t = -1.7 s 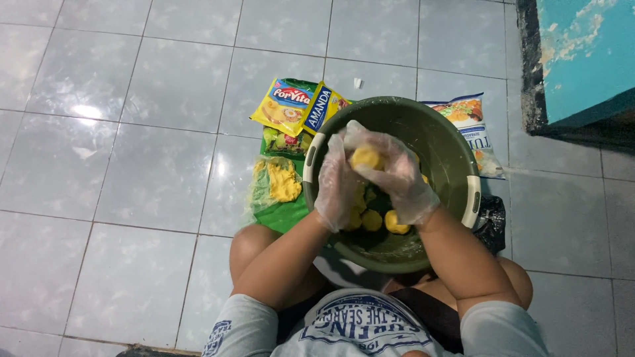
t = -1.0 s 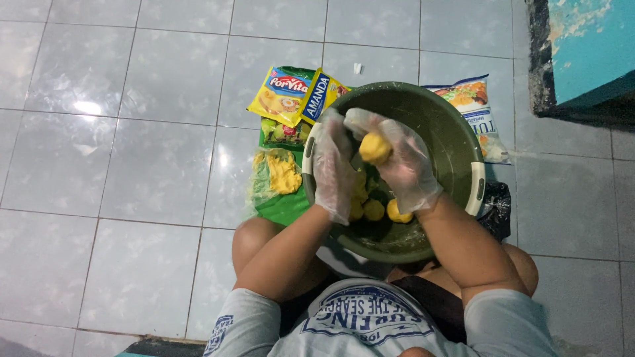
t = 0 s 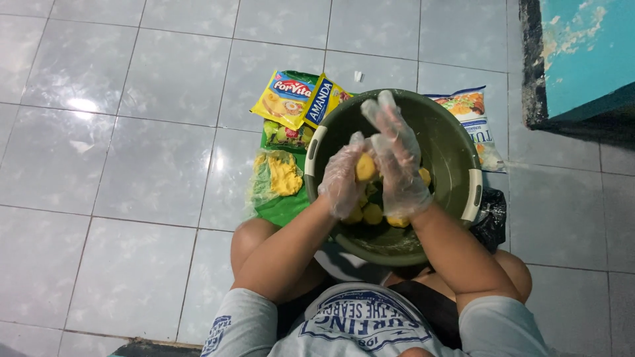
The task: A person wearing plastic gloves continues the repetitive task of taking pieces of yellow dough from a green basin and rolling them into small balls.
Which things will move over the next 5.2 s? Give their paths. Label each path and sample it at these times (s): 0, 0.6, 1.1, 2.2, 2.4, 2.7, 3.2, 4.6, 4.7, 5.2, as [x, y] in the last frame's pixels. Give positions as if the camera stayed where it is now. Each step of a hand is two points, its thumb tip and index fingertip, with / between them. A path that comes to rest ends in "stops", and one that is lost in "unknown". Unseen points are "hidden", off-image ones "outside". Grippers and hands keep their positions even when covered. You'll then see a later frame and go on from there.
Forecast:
small yellow dough ball: [365, 166] [399, 142] [363, 141] stops
left hand: [371, 177]/[368, 142] [314, 132]/[306, 93] [286, 145]/[302, 92] [396, 203]/[380, 129] [426, 189]/[412, 175] [429, 185]/[419, 182] [331, 112]/[347, 111] [320, 108]/[349, 105] [327, 107]/[353, 106] [339, 111]/[360, 113]
right hand: [361, 186]/[372, 123] [393, 121]/[385, 114] [349, 167]/[366, 114] [478, 106]/[453, 70] [473, 104]/[454, 72] [491, 102]/[468, 72] [373, 142]/[370, 134] [360, 168]/[353, 168] [362, 167]/[353, 167] [377, 167]/[370, 165]

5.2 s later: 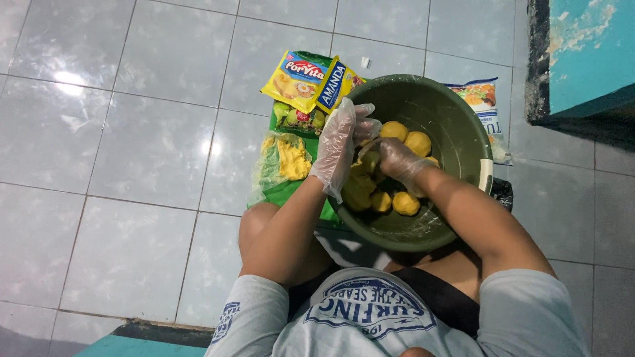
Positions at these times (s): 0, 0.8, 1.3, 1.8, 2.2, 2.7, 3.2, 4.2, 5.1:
large yellow dough ball: [367, 159] [377, 150] [370, 143] [391, 135] [370, 144] [393, 149] [382, 138] [372, 159] [382, 169]
left hand: [346, 102]/[367, 104] [365, 117]/[383, 105] [383, 134]/[374, 117] [340, 138]/[333, 101] [371, 137]/[372, 108] [397, 164]/[391, 118] [365, 134]/[370, 109] [398, 163]/[395, 142] [378, 161]/[397, 148]
right hand: [379, 160]/[372, 157] [359, 166]/[368, 114] [403, 127]/[387, 93] [385, 135]/[385, 113] [375, 148]/[380, 104] [411, 117]/[364, 101] [393, 136]/[394, 99] [466, 116]/[439, 77] [433, 105]/[425, 88]

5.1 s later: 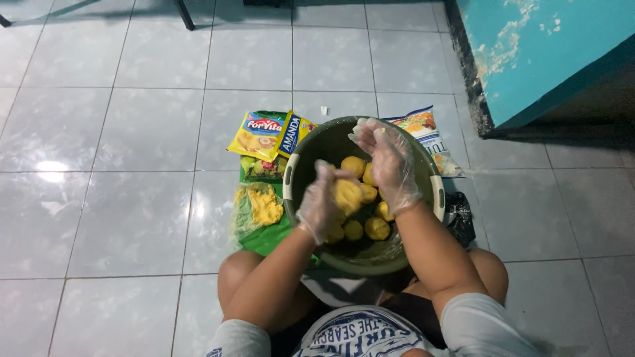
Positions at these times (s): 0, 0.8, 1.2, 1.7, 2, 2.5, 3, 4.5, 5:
large yellow dough ball: [347, 194] [347, 173] [325, 187] [335, 179] [362, 158] [325, 182] [344, 175] [337, 172] [351, 171]
left hand: [342, 188]/[357, 174] [297, 159]/[316, 147] [301, 156]/[329, 149] [297, 160]/[341, 153] [280, 160]/[333, 151] [280, 156]/[336, 145] [296, 157]/[345, 149] [300, 167]/[338, 152] [293, 173]/[343, 162]
right hand: [378, 133]/[369, 121] [371, 136]/[342, 142] [326, 177]/[316, 149] [315, 180]/[317, 164] [374, 135]/[354, 138] [323, 167]/[320, 138] [319, 173]/[324, 162] [338, 165]/[335, 141] [356, 153]/[348, 158]

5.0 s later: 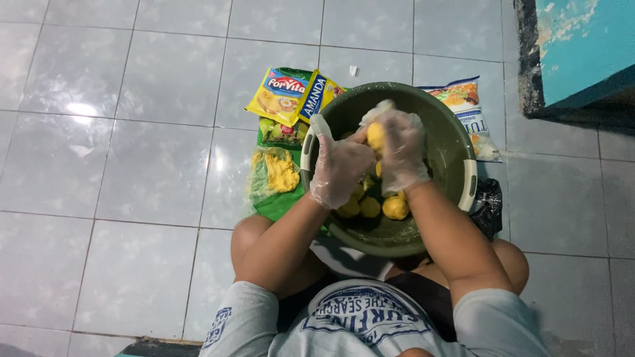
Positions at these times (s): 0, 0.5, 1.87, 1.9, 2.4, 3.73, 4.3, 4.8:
large yellow dough ball: [378, 137] [345, 158] [372, 135] [379, 133] [340, 137] [336, 138] [353, 150] [372, 142]
left hand: [313, 134]/[369, 126] [314, 130]/[355, 123] [326, 129]/[370, 132] [327, 130]/[370, 133] [308, 125]/[342, 117] [307, 125]/[319, 91] [340, 109]/[359, 113] [368, 151]/[332, 101]
right hand: [386, 117]/[375, 121] [352, 134]/[363, 104] [383, 112]/[370, 121] [397, 111]/[378, 116] [343, 153]/[345, 125] [372, 158]/[378, 153] [340, 159]/[342, 125] [376, 111]/[351, 125]

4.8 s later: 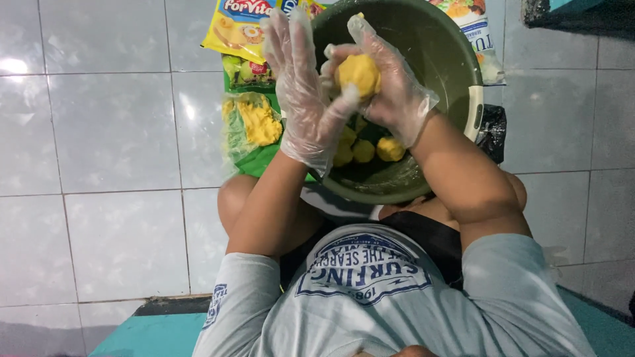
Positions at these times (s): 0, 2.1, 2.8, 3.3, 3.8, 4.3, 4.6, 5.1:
large yellow dough ball: [358, 76] [384, 49] [360, 100] [358, 102] [355, 103] stops
left hand: [354, 89]/[300, 21] [260, 64]/[309, 11] [239, 71]/[256, 18] [257, 45]/[265, 13] [265, 54]/[260, 13] [427, 143]/[385, 109] [409, 130]/[397, 122] [413, 148]/[387, 141]
right hand: [361, 31]/[330, 55] [363, 50]/[370, 25] [361, 102]/[365, 106] [362, 117]/[365, 110] [371, 126]/[360, 119] [386, 39]/outside outside [404, 32]/[366, 3]

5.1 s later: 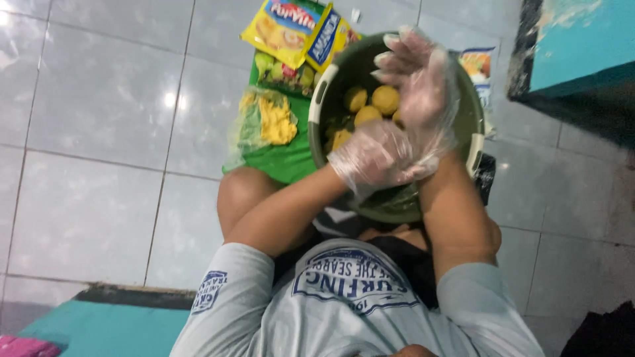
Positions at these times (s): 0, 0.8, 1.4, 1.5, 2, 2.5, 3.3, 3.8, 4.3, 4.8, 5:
ragged yellow dough piece: hidden hidden hidden hidden hidden [371, 99] [314, 97] [314, 93] [316, 99] stops
left hand: [419, 166]/[397, 156] [303, 62]/[324, 83] [310, 68]/[329, 81] [313, 68]/[332, 82] [324, 62]/[339, 79] [356, 75]/[382, 67] [303, 46]/[310, 61] [305, 53]/[307, 62] [311, 56]/[304, 63] stops
right hand: [440, 62]/[409, 32] [348, 151]/[327, 148] [341, 157]/[337, 148] [328, 156]/[327, 146] [357, 139]/[359, 130] [355, 106]/[366, 62] [346, 128]/[348, 130] [348, 113]/[350, 120] [361, 131]/[362, 131] [344, 112]/[348, 122] [350, 125]/[355, 129]

